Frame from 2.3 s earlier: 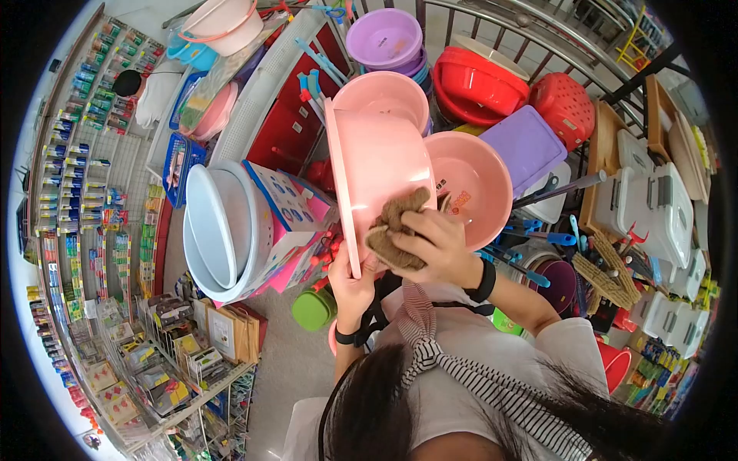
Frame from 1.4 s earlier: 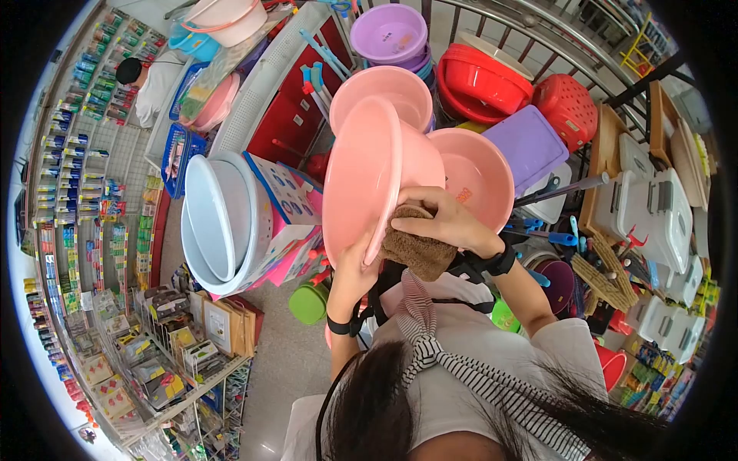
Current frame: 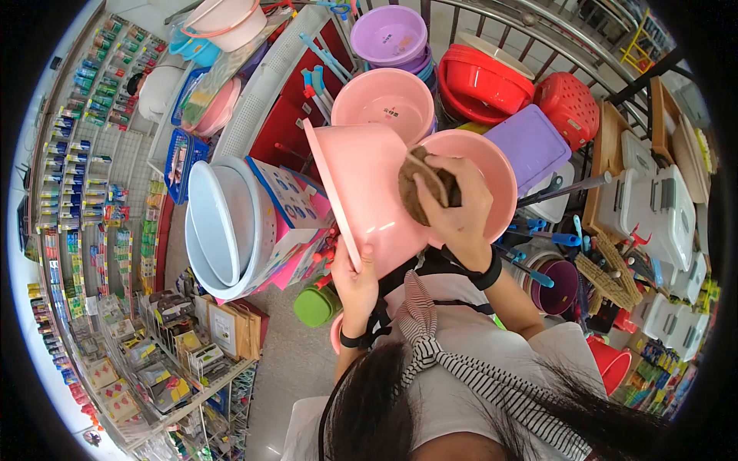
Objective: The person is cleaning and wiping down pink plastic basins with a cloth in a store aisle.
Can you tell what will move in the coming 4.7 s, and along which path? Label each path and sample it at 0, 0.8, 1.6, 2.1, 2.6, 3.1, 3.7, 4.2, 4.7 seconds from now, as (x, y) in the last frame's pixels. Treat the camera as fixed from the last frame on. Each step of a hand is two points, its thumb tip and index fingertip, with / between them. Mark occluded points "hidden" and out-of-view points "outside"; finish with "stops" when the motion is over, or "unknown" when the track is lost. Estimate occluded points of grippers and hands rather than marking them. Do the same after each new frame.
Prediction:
pink plastic basin: (369, 194) (375, 196) (389, 190) (381, 198) (397, 176) (403, 195) (399, 187) (388, 191) (372, 191)
brown cleaning cloth: (424, 184) (422, 202) (424, 197) (446, 235) (409, 258) (449, 168) (418, 214) (415, 208) (421, 208)
left hand: (365, 238)/(359, 228) (382, 249)/(373, 232) (403, 257)/(389, 245) (399, 271)/(396, 262) (398, 249)/(397, 219) (396, 258)/(387, 243) (385, 254)/(376, 244) (370, 252)/(364, 247) (379, 257)/(373, 239)
right hand: (420, 182)/(431, 161) (413, 217)/(416, 211) (410, 216)/(416, 201) (428, 204)/(426, 189) (395, 253)/(395, 241) (422, 190)/(432, 165) (397, 254)/(394, 237) (411, 233)/(408, 217) (413, 179)/(417, 163)

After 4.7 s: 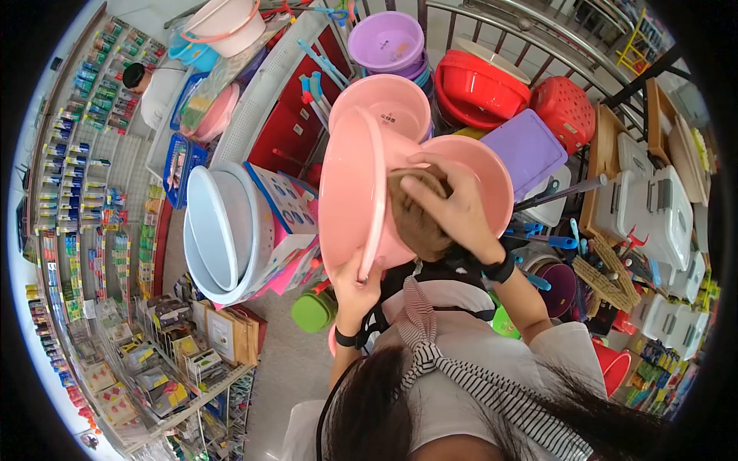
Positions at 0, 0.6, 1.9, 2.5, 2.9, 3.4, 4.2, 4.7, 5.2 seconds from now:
pink plastic basin: (369, 196) (358, 191) (360, 182) (363, 178) (367, 181) (363, 179) (368, 189) (391, 163) (356, 209)
brown cleaning cloth: (417, 212) (419, 230) (413, 173) (394, 207) (397, 218) (413, 213) (428, 219) (423, 231) (417, 210)
left hand: (376, 261)/(370, 244) (365, 267)/(376, 240) (377, 268)/(351, 223) (374, 268)/(357, 216) (369, 260)/(357, 219) (359, 265)/(343, 222) (388, 266)/(386, 239) (377, 249)/(366, 206) (334, 242)/(340, 224)
right hand: (409, 184)/(414, 168) (396, 215)/(397, 205) (407, 181)/(418, 152) (388, 237)/(374, 218) (399, 247)/(382, 234) (411, 243)/(396, 232) (401, 202)/(414, 188) (392, 254)/(392, 233) (407, 216)/(407, 190)

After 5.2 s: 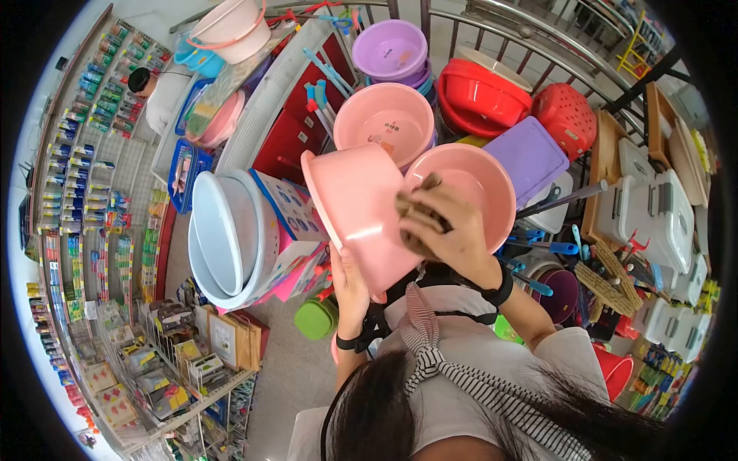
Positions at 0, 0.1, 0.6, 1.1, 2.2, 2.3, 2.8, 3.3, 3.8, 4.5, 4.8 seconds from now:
pink plastic basin: (362, 217) (374, 214) (368, 194) (385, 205) (384, 178) (373, 192) (366, 205) (385, 204) (383, 203) (379, 199) (387, 203)
brown cleaning cloth: (422, 217) (418, 201) (391, 203) (422, 192) (432, 237) (428, 242) (425, 217) (419, 193) (418, 205) (405, 209) (410, 229)
left hand: (340, 248)/(345, 231) (348, 252)/(356, 232) (347, 263)/(358, 231) (377, 282)/(371, 251) (377, 256)/(364, 211) (375, 247)/(360, 218) (369, 246)/(353, 222) (388, 252)/(380, 230) (387, 249)/(378, 228) (377, 261)/(377, 229) (389, 268)/(386, 230)
right hand: (412, 222)/(412, 197) (408, 206)/(412, 178) (392, 230)/(380, 210) (418, 195)/(415, 177) (394, 267)/(397, 248) (393, 278)/(395, 257) (413, 225)/(413, 201) (412, 205)/(410, 192) (413, 209)/(410, 199) (394, 208)/(397, 194) (387, 235)/(408, 222)

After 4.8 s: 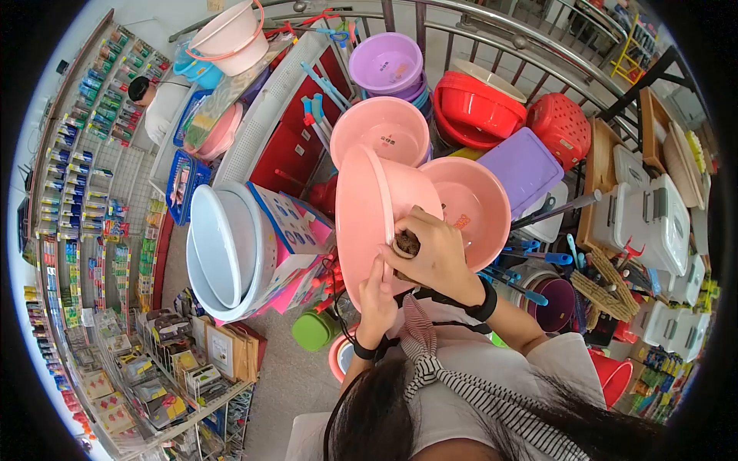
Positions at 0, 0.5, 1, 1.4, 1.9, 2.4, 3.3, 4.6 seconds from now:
pink plastic basin: (383, 219) (357, 217) (356, 209) (368, 204) (384, 221) (391, 218) (389, 207) (385, 224)
brown cleaning cloth: (406, 244) (424, 248) (407, 235) (409, 232) (424, 216) (424, 238) (435, 228) (404, 213)
left hand: (385, 282)/(382, 244) (362, 261)/(345, 241) (372, 274)/(362, 249) (382, 281)/(371, 251) (374, 294)/(370, 265) (398, 294)/(386, 267) (429, 294)/(415, 248) (370, 264)/(369, 242)
right hand: (384, 250)/(404, 238) (388, 293)/(386, 281) (393, 260)/(392, 244) (396, 277)/(385, 250) (410, 245)/(401, 226) (416, 242)/(412, 214) (414, 230)/(430, 210) (398, 241)/(390, 208)

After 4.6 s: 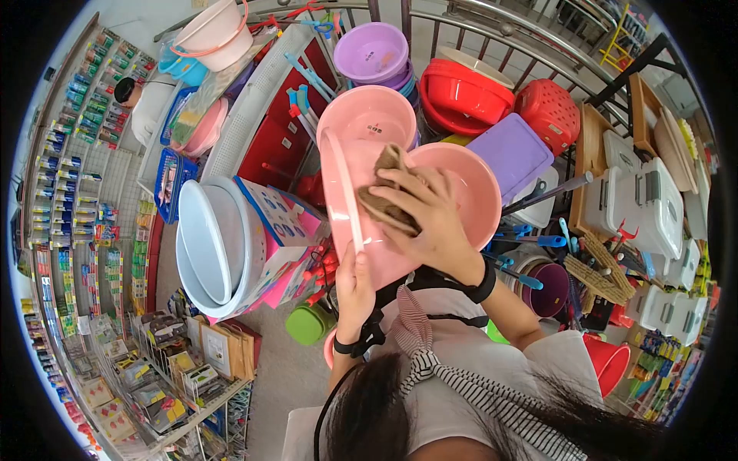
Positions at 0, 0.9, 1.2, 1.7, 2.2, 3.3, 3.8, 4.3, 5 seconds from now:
pink plastic basin: (371, 210) (373, 198) (379, 204) (371, 202) (365, 209) (365, 220) (365, 221) (364, 224) (367, 181)
brown cleaning cloth: (390, 196) (389, 165) (389, 162) (384, 200) (387, 218) (391, 223) (397, 224) (416, 242) (408, 251)
left hand: (357, 251)/(356, 228) (391, 261)/(380, 243) (390, 266)/(380, 248) (384, 264)/(373, 245) (382, 265)/(372, 255) (386, 271)/(375, 249) (388, 272)/(378, 250) (397, 272)/(390, 252) (383, 261)/(381, 231)
right hand: (385, 225)/(375, 192) (393, 186)/(380, 154) (387, 180)/(374, 160) (393, 212)/(377, 190) (387, 238)/(372, 214) (393, 242)/(380, 215) (393, 233)/(390, 208) (403, 234)/(416, 224) (393, 226)/(406, 225)

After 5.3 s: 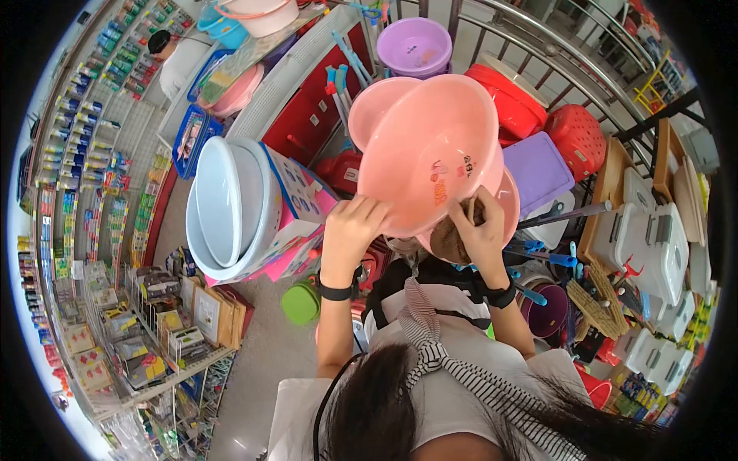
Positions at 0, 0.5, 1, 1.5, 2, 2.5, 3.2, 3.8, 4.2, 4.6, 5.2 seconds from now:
pink plastic basin: (430, 156) (424, 165) (401, 158) (400, 174) (398, 161) (390, 168) (403, 162) (431, 162) (404, 185) (411, 192) (405, 195)
brown cleaning cloth: (455, 233) (451, 238) (435, 234) (450, 150) (436, 196) (420, 162) (459, 197) (455, 227) (434, 235) (452, 231) (440, 191)
left hand: (391, 223)/(385, 203) (402, 207)/(404, 200) (403, 201)/(394, 181) (388, 218)/(374, 193) (394, 225)/(378, 197) (397, 231)/(385, 213) (390, 255)/(407, 231) (422, 243)/(410, 197) (420, 223)/(407, 193) (399, 224)/(392, 197) (419, 230)/(410, 209)
right hand: (450, 203)/(461, 207) (447, 207)/(460, 216) (395, 256)/(407, 242) (435, 171)/(447, 141) (415, 228)/(397, 209) (413, 184)/(406, 164) (441, 190)/(461, 171) (429, 233)/(448, 214) (412, 253)/(423, 224) (444, 225)/(445, 203) (435, 180)/(435, 164)

